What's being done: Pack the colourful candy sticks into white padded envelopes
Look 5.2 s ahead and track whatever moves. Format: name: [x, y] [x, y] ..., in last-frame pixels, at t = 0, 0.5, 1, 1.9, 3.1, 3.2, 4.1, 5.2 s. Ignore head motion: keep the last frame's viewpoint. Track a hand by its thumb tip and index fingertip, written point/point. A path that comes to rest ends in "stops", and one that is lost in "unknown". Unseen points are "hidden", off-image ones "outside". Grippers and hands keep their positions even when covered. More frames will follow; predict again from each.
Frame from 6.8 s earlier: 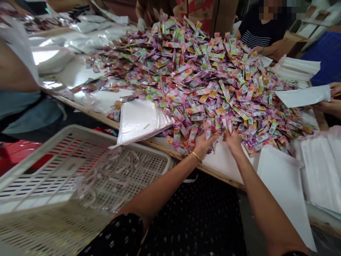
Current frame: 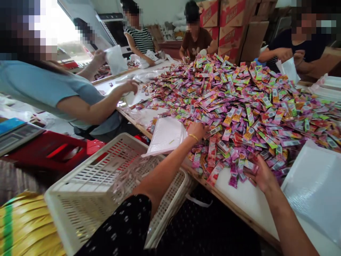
bunch of colourful candy sticks: hidden hidden hidden hidden [262, 177] [261, 176] [256, 174] [223, 160]
right hand: [257, 156]/[250, 155] [244, 131]/[230, 136] [267, 169]/[264, 166] [256, 172]/[259, 170] [266, 179]/[268, 173] [265, 178]/[269, 174] unknown

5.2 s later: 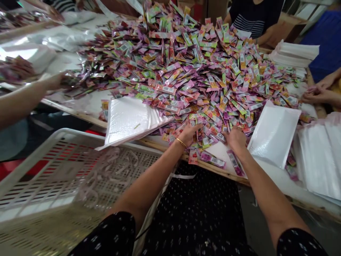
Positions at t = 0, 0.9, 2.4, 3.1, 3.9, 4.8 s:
white padded envelope: [274, 134] [274, 134] [274, 134] [274, 134] [271, 135] [248, 154]
bunch of colourful candy sticks: [200, 133] [217, 143] [203, 137] [218, 144] [225, 140] [283, 129]
left hand: [206, 124]/[202, 128] [228, 132]/[223, 134] [210, 128]/[207, 129] [230, 137]/[225, 133] [233, 128]/[231, 128] [275, 143]/[280, 131]
right hand: [226, 130]/[233, 129] [218, 148]/[219, 135] [223, 135]/[227, 136] unknown

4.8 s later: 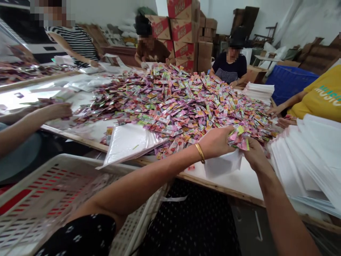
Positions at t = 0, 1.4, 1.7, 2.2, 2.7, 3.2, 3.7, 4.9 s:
white padded envelope: [224, 161] [226, 158] [239, 161] [213, 173] [223, 172] [221, 175] [239, 187] [233, 174]
right hand: [235, 139]/[231, 140] [239, 137]/[243, 151] [199, 143]/[205, 151] [210, 194]/[210, 209] [209, 194]/[209, 204] [219, 204]/[215, 214] [264, 223]/[261, 231] [251, 198]/[255, 209]

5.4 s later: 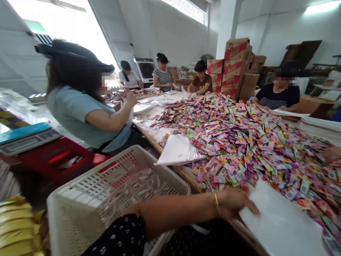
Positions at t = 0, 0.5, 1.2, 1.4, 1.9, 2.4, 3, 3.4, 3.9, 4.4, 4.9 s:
bunch of colourful candy sticks: hidden hidden [235, 184] [244, 193] [251, 210] [259, 205] [231, 191] [228, 189] [235, 194] [244, 193] [223, 184]

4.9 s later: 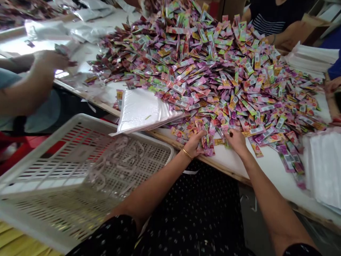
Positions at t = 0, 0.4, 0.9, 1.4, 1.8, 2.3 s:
bunch of colourful candy sticks: [205, 139] [227, 141] [231, 145] [234, 148] [233, 148] [226, 135]
left hand: [209, 133]/[207, 134] [238, 141]/[231, 137] unknown
right hand: [223, 133]/[228, 136] [236, 139]/[234, 144] outside outside outside outside

